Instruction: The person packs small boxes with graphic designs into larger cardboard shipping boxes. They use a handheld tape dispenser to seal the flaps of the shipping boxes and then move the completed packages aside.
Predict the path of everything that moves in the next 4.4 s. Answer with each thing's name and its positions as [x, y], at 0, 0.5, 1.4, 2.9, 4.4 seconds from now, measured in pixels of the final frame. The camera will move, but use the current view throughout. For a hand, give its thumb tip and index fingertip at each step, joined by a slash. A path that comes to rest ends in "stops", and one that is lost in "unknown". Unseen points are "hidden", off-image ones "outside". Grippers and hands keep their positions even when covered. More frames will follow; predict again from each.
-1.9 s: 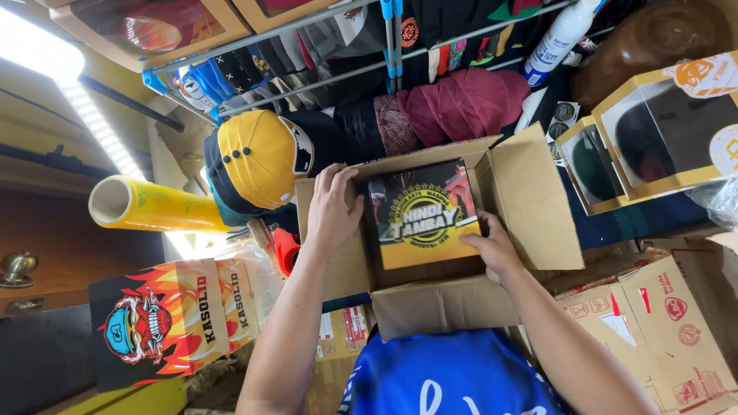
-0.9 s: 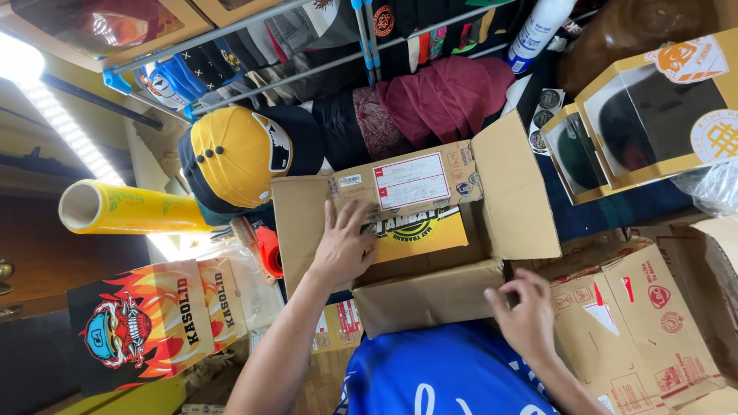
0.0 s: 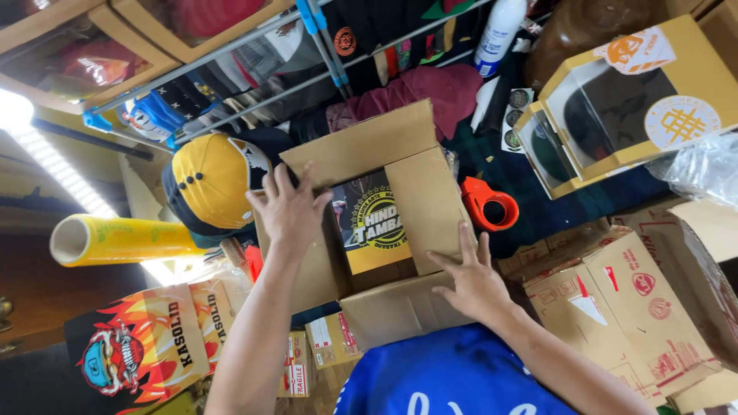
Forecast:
cardboard shipping box with red and white labels: [381, 231] [393, 238] [391, 229] [394, 220] [389, 219]
orange tape dispenser with brown tape: [490, 205] [490, 205] [490, 205] [478, 191] [344, 229]
left hand: [330, 195]/[310, 167] [348, 181]/[330, 157] [320, 215]/[321, 237] [361, 231]/[343, 212] [324, 226]/[347, 245]
right hand: [433, 292]/[426, 256] [436, 296]/[434, 257] [449, 240]/[472, 225] [473, 206]/[490, 207] [360, 241]/[369, 233]

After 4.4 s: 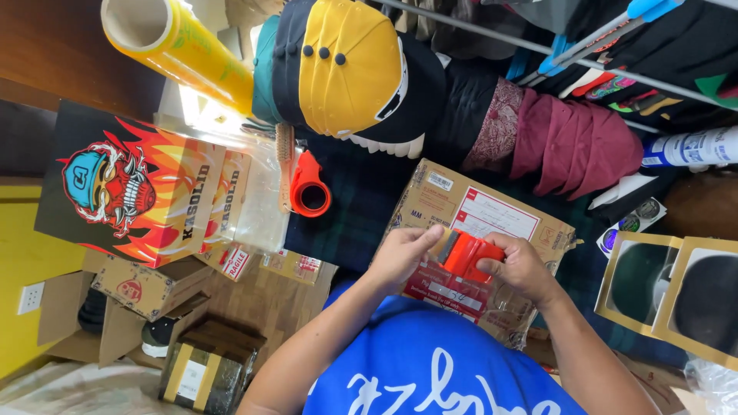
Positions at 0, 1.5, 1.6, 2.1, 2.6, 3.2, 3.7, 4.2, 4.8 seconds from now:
orange tape dispenser with brown tape: [473, 256] [466, 256] [464, 254] [469, 244] [572, 301] [602, 310] [593, 304] [588, 295] hidden
left hand: [447, 230]/[446, 258] [421, 265]/[397, 204] [423, 263]/[400, 201] [442, 254]/[420, 196] [449, 254]/[426, 194] [446, 252]/[428, 195] [518, 290]/[537, 263] [550, 317]/[567, 281] [539, 317]/[563, 277]
right hand: [465, 266]/[471, 260] [468, 273]/[476, 268] [467, 270]/[476, 265] [461, 254]/[475, 260] [582, 312]/[597, 325] [612, 321]/[628, 332] [593, 307]/[608, 321] [583, 300]/[587, 308] [571, 283]/[576, 285]

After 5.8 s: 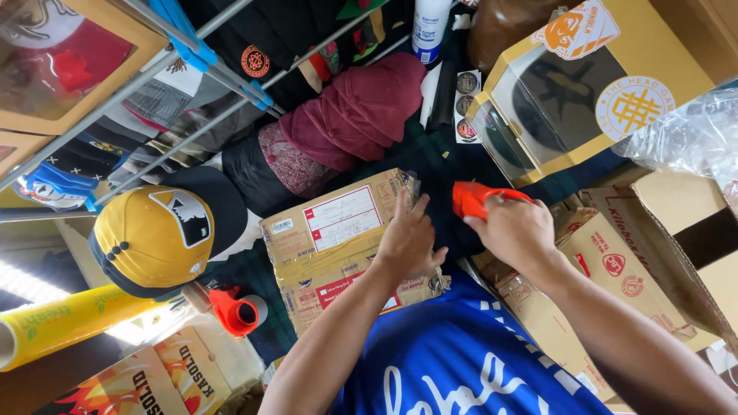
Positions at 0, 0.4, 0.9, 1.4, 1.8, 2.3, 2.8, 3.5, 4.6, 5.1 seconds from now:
cardboard shipping box with red and white labels: [353, 251] [353, 251] [353, 251] [353, 251] [353, 251] [353, 251] [353, 251] [353, 251] [353, 251] [335, 255]
orange tape dispenser with brown tape: [487, 201] [475, 237] [421, 260] [468, 300] [463, 300] [457, 295] [456, 294] [463, 302] [478, 202] [478, 202]
left hand: [447, 251]/[424, 236] [424, 217]/[406, 194] [392, 216]/[402, 221] [347, 157]/[346, 158] [360, 168]/[357, 162] [358, 166]/[357, 159] [417, 264]/[421, 235] [419, 261]/[426, 233] [389, 197]/[377, 183] [387, 189]/[364, 172]
right hand: [474, 224]/[495, 210] [486, 260]/[489, 265] [426, 288]/[429, 286] [475, 318]/[486, 325] [470, 315]/[481, 326] [462, 310]/[475, 323] [462, 306]/[470, 318] [450, 317]/[475, 322] [398, 259]/[401, 215] [423, 260]/[425, 244]

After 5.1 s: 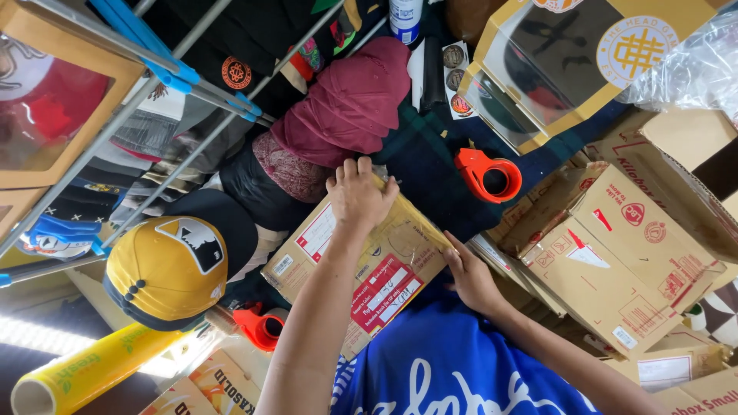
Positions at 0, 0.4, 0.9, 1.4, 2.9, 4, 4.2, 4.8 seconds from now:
cardboard shipping box with red and white labels: [355, 257] [347, 248] [388, 254] [359, 258] [366, 262] stops
orange tape dispenser with brown tape: [489, 175] [489, 175] [489, 175] [489, 175] [435, 236] [495, 285] [495, 285] [500, 291]
left hand: [394, 181]/[368, 168] [358, 207]/[302, 184] [348, 358]/[337, 351] [331, 330]/[293, 324] [394, 185]/[394, 184] [374, 168]/[371, 159] [389, 182]/[374, 163] [448, 253]/[442, 216]
right hand: [445, 247]/[443, 229] [461, 243]/[463, 212] [268, 265]/[245, 234] [345, 238]/[336, 222] [450, 263]/[458, 264] [504, 304]/[521, 309] [506, 303]/[524, 310] [505, 312]/[528, 321]

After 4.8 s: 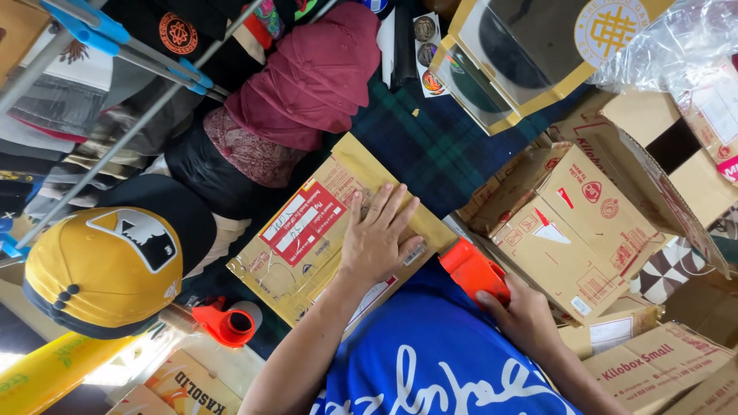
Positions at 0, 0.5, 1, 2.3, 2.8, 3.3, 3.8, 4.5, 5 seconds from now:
cardboard shipping box with red and white labels: [338, 244] [338, 244] [338, 244] [338, 244] [340, 248] [340, 260] [249, 333] outside outside
orange tape dispenser with brown tape: [474, 271] [488, 223] [460, 165] stops
left hand: [423, 236]/[416, 198] [422, 238]/[415, 196] [375, 180]/[368, 164] [302, 285]/[246, 279] [292, 302]/[255, 304] [274, 318]/[277, 296] outside outside outside
right hand: [478, 291]/[500, 299] [471, 253]/[498, 248] [425, 188]/[420, 173] [351, 227]/[355, 171] [342, 229]/[353, 168] [364, 235]/[367, 215] [376, 273]/[346, 261] outside [302, 408]/[277, 384]

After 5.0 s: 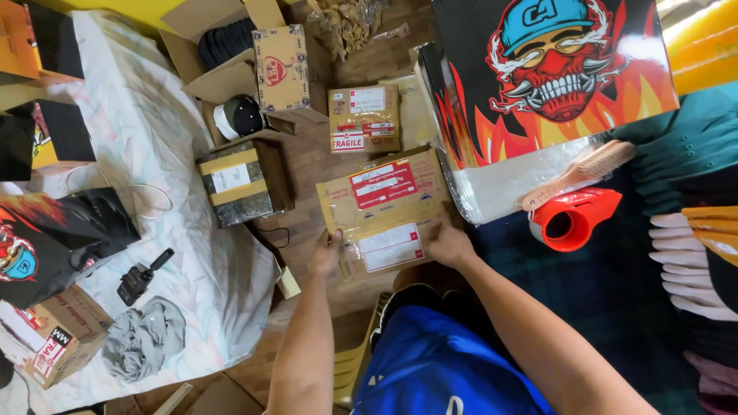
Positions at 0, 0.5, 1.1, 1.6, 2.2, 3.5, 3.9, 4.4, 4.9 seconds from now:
cardboard shipping box with red and white labels: [386, 212] [399, 181] hidden hidden hidden hidden hidden hidden hidden
left hand: [338, 229]/[332, 227] [385, 307]/[378, 299] [551, 339]/[572, 325] outside outside outside/[687, 391] [646, 398]/[636, 405] outside outside
right hand: [421, 242]/[442, 207] [449, 306]/[448, 275] [578, 399]/[591, 373] outside outside outside outside outside outside

